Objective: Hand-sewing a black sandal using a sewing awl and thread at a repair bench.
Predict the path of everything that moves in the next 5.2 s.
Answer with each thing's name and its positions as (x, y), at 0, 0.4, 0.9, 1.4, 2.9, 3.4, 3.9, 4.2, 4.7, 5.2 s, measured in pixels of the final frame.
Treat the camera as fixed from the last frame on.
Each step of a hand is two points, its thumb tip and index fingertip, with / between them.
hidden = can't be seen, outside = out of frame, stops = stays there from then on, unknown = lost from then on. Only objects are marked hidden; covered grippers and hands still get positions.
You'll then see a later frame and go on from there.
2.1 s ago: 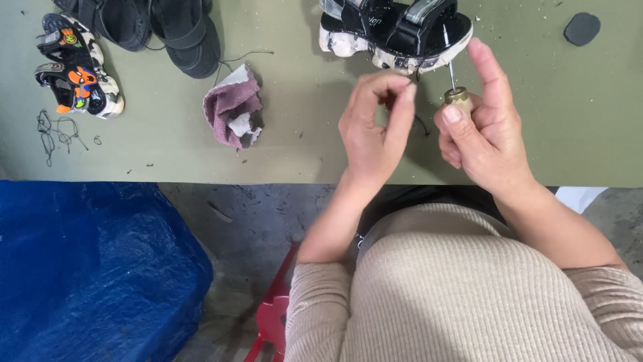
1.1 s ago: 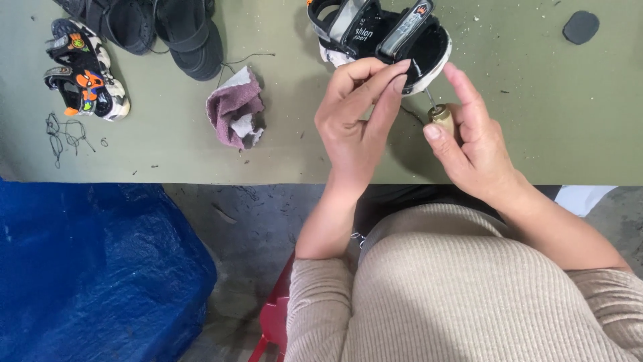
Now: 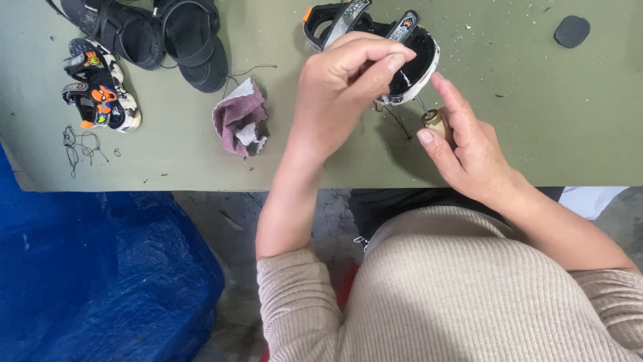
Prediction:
sewing awl with wooden handle: (433, 120) (432, 119) (429, 122) (428, 122) (430, 123) (429, 120) (429, 122) (431, 121) (437, 115) (429, 106)
left hand: (396, 60)/(411, 61) (391, 59)/(405, 66) (356, 96)/(372, 94) (362, 79)/(356, 79) (367, 67)/(369, 87) (370, 74)/(370, 73) (388, 46)/(391, 63) (376, 51)/(389, 63) (389, 57)/(374, 71) (380, 80)/(392, 76)
right hand: (424, 134)/(440, 78) (423, 134)/(438, 78) (422, 135)/(437, 81) (420, 136)/(435, 81) (430, 134)/(436, 82) (426, 132)/(434, 81) (426, 133)/(433, 83) (428, 132)/(437, 81) (438, 123)/(444, 73) (429, 113)/(438, 56)

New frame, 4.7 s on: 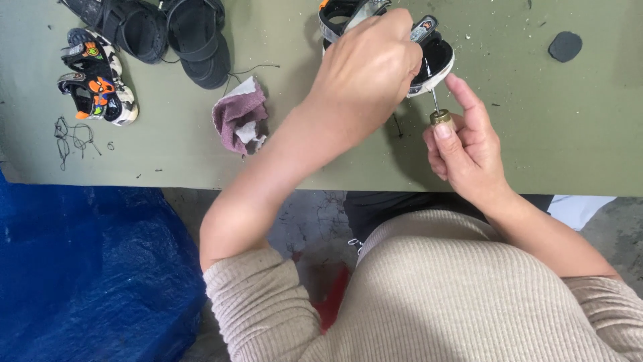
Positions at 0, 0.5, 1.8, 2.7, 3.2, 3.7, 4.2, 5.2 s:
black sandal with white patterned sole: (388, 42) (381, 40) (394, 36) (408, 35) (406, 38) (406, 40) (404, 38) (403, 55)
sewing awl with wooden handle: (441, 120) (435, 110) (453, 95) (464, 101) (461, 107) (459, 109) (456, 110) (452, 127)
black sewing thread: (396, 122) (394, 118) hidden hidden (404, 101) (400, 106) (406, 107) hidden
left hand: (398, 61)/(383, 74) (390, 82)/(402, 79) (431, 67)/(431, 57) (440, 75)/(437, 62) (428, 81)/(432, 80) (429, 90)/(427, 100) (438, 88)/(431, 70) (427, 99)/(428, 82)
right hand: (442, 127)/(449, 79) (435, 117)/(445, 62) (453, 96)/(474, 31) (462, 97)/(494, 33) (460, 105)/(491, 41) (456, 108)/(486, 46) (454, 111)/(484, 49) (447, 129)/(472, 72)

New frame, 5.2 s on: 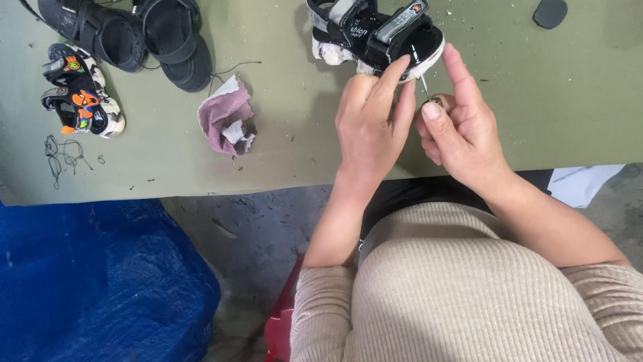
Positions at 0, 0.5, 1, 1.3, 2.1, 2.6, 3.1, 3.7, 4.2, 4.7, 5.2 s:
black sandal with white patterned sole: (377, 35) (380, 31) (365, 44) (370, 41) (369, 42) (376, 42) (379, 31) (387, 1) outside outside outside
sewing awl with wooden handle: (434, 105) (441, 104) (433, 118) (435, 119) (432, 126) (428, 123) (437, 122) (448, 81) (426, 78) (412, 38) (428, 74)
left hand: (407, 78)/(405, 60) (413, 70)/(412, 56) (404, 83)/(400, 68) (404, 86)/(402, 70) (398, 89)/(397, 75) (396, 89)/(396, 74) (404, 72)/(406, 55) (416, 30)/(416, 10) (385, 20)/(379, 0) outside (380, 7)/outside
right hand: (428, 107)/(450, 46) (440, 98)/(454, 35) (437, 107)/(440, 43) (442, 109)/(440, 46) (445, 117)/(428, 61) (424, 131)/(463, 72) (443, 116)/(456, 51) (444, 79)/(463, 10) (430, 60)/outside (407, 41)/outside (413, 40)/outside

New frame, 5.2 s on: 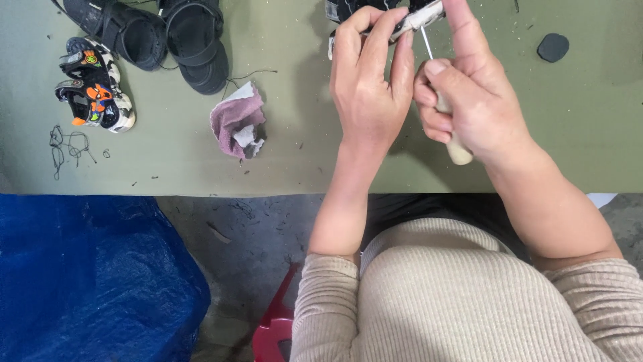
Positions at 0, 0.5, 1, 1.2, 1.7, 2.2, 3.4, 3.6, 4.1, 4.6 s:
black sandal with white patterned sole: (382, 16) (379, 21) outside outside outside (365, 0) (362, 10) (364, 17) (395, 57) (413, 61)
sewing awl with wooden handle: (441, 96) (449, 92) (433, 61) (429, 36) (439, 85) (406, 62) (429, 102) (453, 90) (468, 91) hidden
black sewing thread: hidden hidden hidden hidden hidden hidden (390, 52) (390, 52) (413, 83) (432, 110)
left hand: (401, 32)/(400, 11) (394, 31)/(396, 6) outside outside (394, 17)/outside (385, 31)/(383, 10) (365, 43)/(362, 26) (372, 49)/(366, 31) (423, 109)/(424, 93) (415, 122)/(422, 117)
right hand: (429, 64)/outside (435, 72)/outside (427, 46)/outside (419, 47)/outside (426, 62)/outside (402, 66)/outside (422, 97)/(418, 37) (438, 84)/(439, 31) (449, 60)/(438, 23) (472, 51)/(489, 92)

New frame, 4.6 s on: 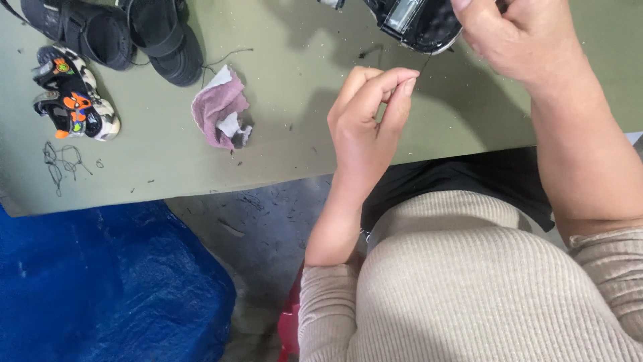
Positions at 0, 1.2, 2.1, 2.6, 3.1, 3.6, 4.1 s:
black sandal with white patterned sole: (397, 12) outside (371, 40) (364, 3) outside outside (378, 6)
sewing awl with wooden handle: hidden (508, 37) (497, 34) (472, 17) outside (486, 15) (485, 39)
black sewing thread: (424, 66) (368, 71) (403, 75) (393, 51) (388, 98) outside (401, 62)
left hand: (406, 84)/(414, 76) (318, 112)/(319, 108) (397, 107)/(392, 96) (395, 36)/(395, 33) outside (416, 10)/(413, 11) (377, 91)/(380, 69)
right hand: outside/(490, 35) outside/(479, 25) (470, 28)/(481, 28) outside outside outside (454, 12)/(438, 5)

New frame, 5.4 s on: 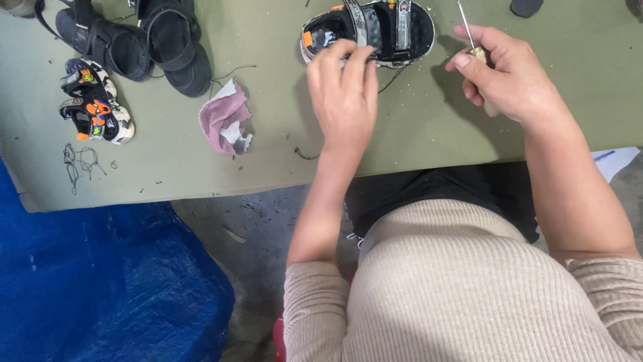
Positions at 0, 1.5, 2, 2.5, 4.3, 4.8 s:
black sandal with white patterned sole: (369, 34) (369, 28) (364, 32) (370, 24) hidden outside
sewing awl with wooden handle: (478, 57) (452, 36) (445, 41) (453, 35) (464, 33) (467, 33)
black sewing thread: (390, 82) (330, 136) (321, 139) (321, 68) (324, 61) (324, 61)
left hand: (373, 63)/(373, 50) (388, 71)/(383, 59) (383, 77)/(387, 67) (283, 85)/(282, 76) unknown
right hand: (458, 59)/(454, 33) (429, 9)/(448, 13) (425, 18)/(436, 23) (434, 11)/(448, 14) (463, 15)/outside outside

